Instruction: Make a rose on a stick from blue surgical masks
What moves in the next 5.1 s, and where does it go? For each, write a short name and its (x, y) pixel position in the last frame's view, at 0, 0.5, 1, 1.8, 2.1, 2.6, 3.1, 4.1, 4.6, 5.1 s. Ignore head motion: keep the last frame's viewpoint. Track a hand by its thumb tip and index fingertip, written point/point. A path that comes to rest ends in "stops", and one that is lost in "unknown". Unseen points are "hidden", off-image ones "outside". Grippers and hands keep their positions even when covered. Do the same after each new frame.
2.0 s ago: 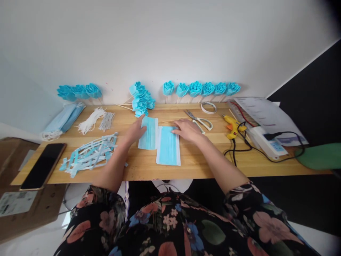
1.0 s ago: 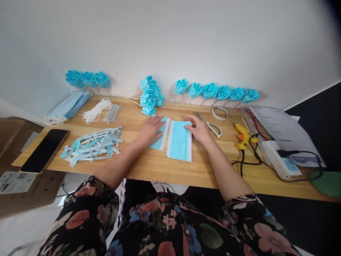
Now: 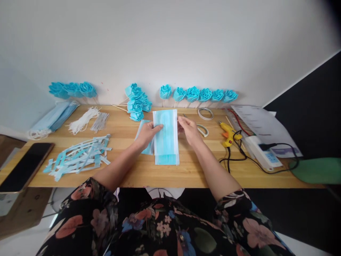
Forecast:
blue surgical mask without ear loops: (166, 132) (162, 133) (147, 122) (151, 123) (153, 124) (155, 126) (155, 126) (155, 126) (146, 123) (152, 127)
white-handled scissors: (200, 129) (200, 129) (192, 127) (182, 122) (176, 130) (176, 131) (176, 131) (177, 132) (185, 126) (188, 128)
left hand: (166, 125)/(164, 127) (167, 130)/(164, 128) (155, 117)/(153, 120) (158, 121)/(157, 120) (161, 124)/(159, 123) (163, 127)/(161, 125) (162, 128)/(160, 125) (162, 128)/(161, 125) (154, 118)/(151, 116) (158, 121)/(157, 117)
right hand: (177, 117)/(174, 123) (167, 126)/(170, 128) (191, 128)/(194, 124) (181, 123)/(173, 118) (173, 136)/(166, 129) (172, 134)/(166, 131) (172, 137)/(165, 131) (173, 138)/(166, 132) (185, 127)/(185, 122) (187, 126)/(189, 127)

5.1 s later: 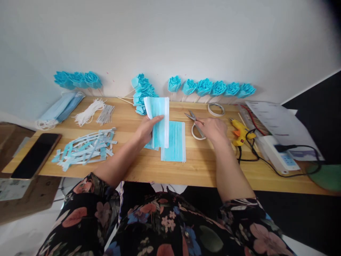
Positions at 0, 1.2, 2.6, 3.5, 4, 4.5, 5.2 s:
blue surgical mask without ear loops: (159, 122) (171, 135) (174, 139) (174, 140) (174, 135) (174, 135) (179, 135)
white-handled scissors: (196, 124) (208, 124) stops
left hand: (165, 116)/(164, 112) (170, 120)/(170, 115) (174, 123)/(166, 124) (175, 126)/(167, 127) (165, 115)/(162, 120) (162, 112)/(158, 118) (110, 101)/(109, 105)
right hand: (196, 122)/(197, 123) (172, 125)/(171, 128) (173, 126)/(172, 130) (173, 127)/(172, 131) (173, 127)/(173, 131) (173, 127)/(173, 131) (175, 125)/(175, 129)

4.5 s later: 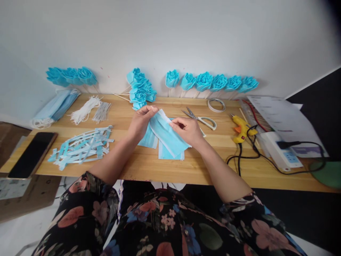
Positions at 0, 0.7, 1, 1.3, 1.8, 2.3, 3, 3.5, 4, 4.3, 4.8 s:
blue surgical mask without ear loops: (169, 134) (171, 131) (172, 130) (172, 130) (178, 123) (167, 119) (172, 132) (183, 126) (180, 146) stops
blue surgical mask without ear loops: (149, 139) (149, 139) (149, 139) (149, 139) (149, 139) (149, 139) (149, 139) (149, 130) (147, 114) (169, 114) (168, 120)
left hand: (159, 109)/(155, 115) (105, 98)/(104, 102) (99, 106)/(92, 107) (104, 110)/(99, 109) (157, 113)/(156, 113) (160, 116)/(157, 111) (172, 126)/(171, 125) (144, 121)/(139, 123) (145, 111)/(139, 112) (165, 110)/(158, 111) (162, 113)/(152, 97)
right hand: (170, 124)/(171, 129) (173, 122)/(173, 126) (173, 121)/(173, 125) (173, 121)/(173, 125) (183, 112)/(180, 118) (181, 112)/(180, 116) (180, 115)/(178, 116) (188, 110)/(187, 109) (181, 112)/(180, 104) (178, 113)/(170, 111) (174, 118)/(173, 117)

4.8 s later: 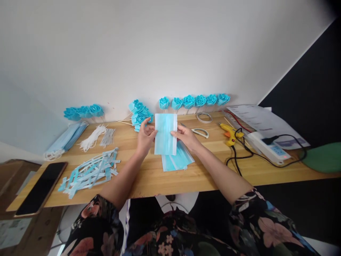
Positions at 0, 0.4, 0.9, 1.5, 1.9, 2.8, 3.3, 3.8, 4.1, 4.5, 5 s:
blue surgical mask without ear loops: (166, 134) (170, 133) (172, 129) (174, 134) (167, 134) (163, 138) (166, 129) (166, 126) (166, 128) (167, 140) (171, 145)
left hand: (160, 129)/(151, 119) (144, 124)/(139, 116) (123, 169)/(126, 166) (167, 133)/(161, 123) (164, 134)/(161, 135) (153, 127)/(152, 134) (163, 134)/(162, 131) (159, 132)/(158, 127) (159, 132)/(159, 129) (162, 132)/(162, 137) (172, 146)/(170, 148)
right hand: (170, 132)/(170, 131) (175, 126)/(176, 131) (177, 124)/(179, 126) (177, 127)/(176, 131) (173, 129)/(174, 134) (172, 131)/(174, 139) (171, 131)/(176, 138) (169, 134)/(173, 140) (168, 136)/(173, 141) (171, 131)/(172, 135) (175, 127)/(176, 127)

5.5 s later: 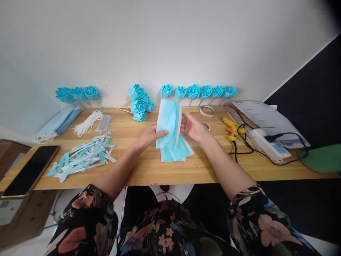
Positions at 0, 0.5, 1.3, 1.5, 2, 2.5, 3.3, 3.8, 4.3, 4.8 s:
blue surgical mask without ear loops: (169, 124) (164, 128) (164, 125) (165, 123) (168, 118) (159, 118) (179, 121) (177, 121) (180, 117) (183, 121)
left hand: (170, 132)/(170, 132) (163, 120)/(164, 125) (156, 116)/(155, 120) (157, 115)/(160, 116) (164, 125)/(161, 120) (161, 122)/(156, 121) (163, 120)/(166, 114) (167, 126)/(160, 123) unknown
right hand: (184, 112)/(178, 118) (171, 123)/(175, 128) (173, 123)/(173, 127) (169, 126)/(173, 130) (174, 119)/(176, 123) (175, 121)/(176, 103) (184, 111)/(184, 111) (185, 111)/(185, 112) (190, 107)/(189, 106) (194, 105)/(189, 107)

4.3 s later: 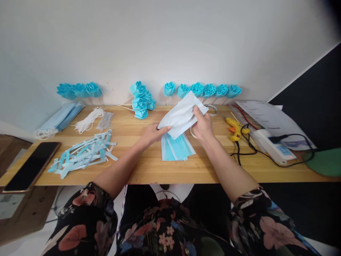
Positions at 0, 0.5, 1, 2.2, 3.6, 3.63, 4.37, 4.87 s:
blue surgical mask without ear loops: (182, 115) (186, 120) (176, 128) (170, 130) (170, 133) (169, 133) (168, 131) (167, 128)
right hand: (194, 106)/(192, 105) (197, 103)/(192, 105) (183, 112)/(181, 115) (178, 116)/(178, 118) (178, 117)/(180, 124) (178, 117)/(180, 124) (174, 123)/(174, 124) (177, 118)/(179, 124)

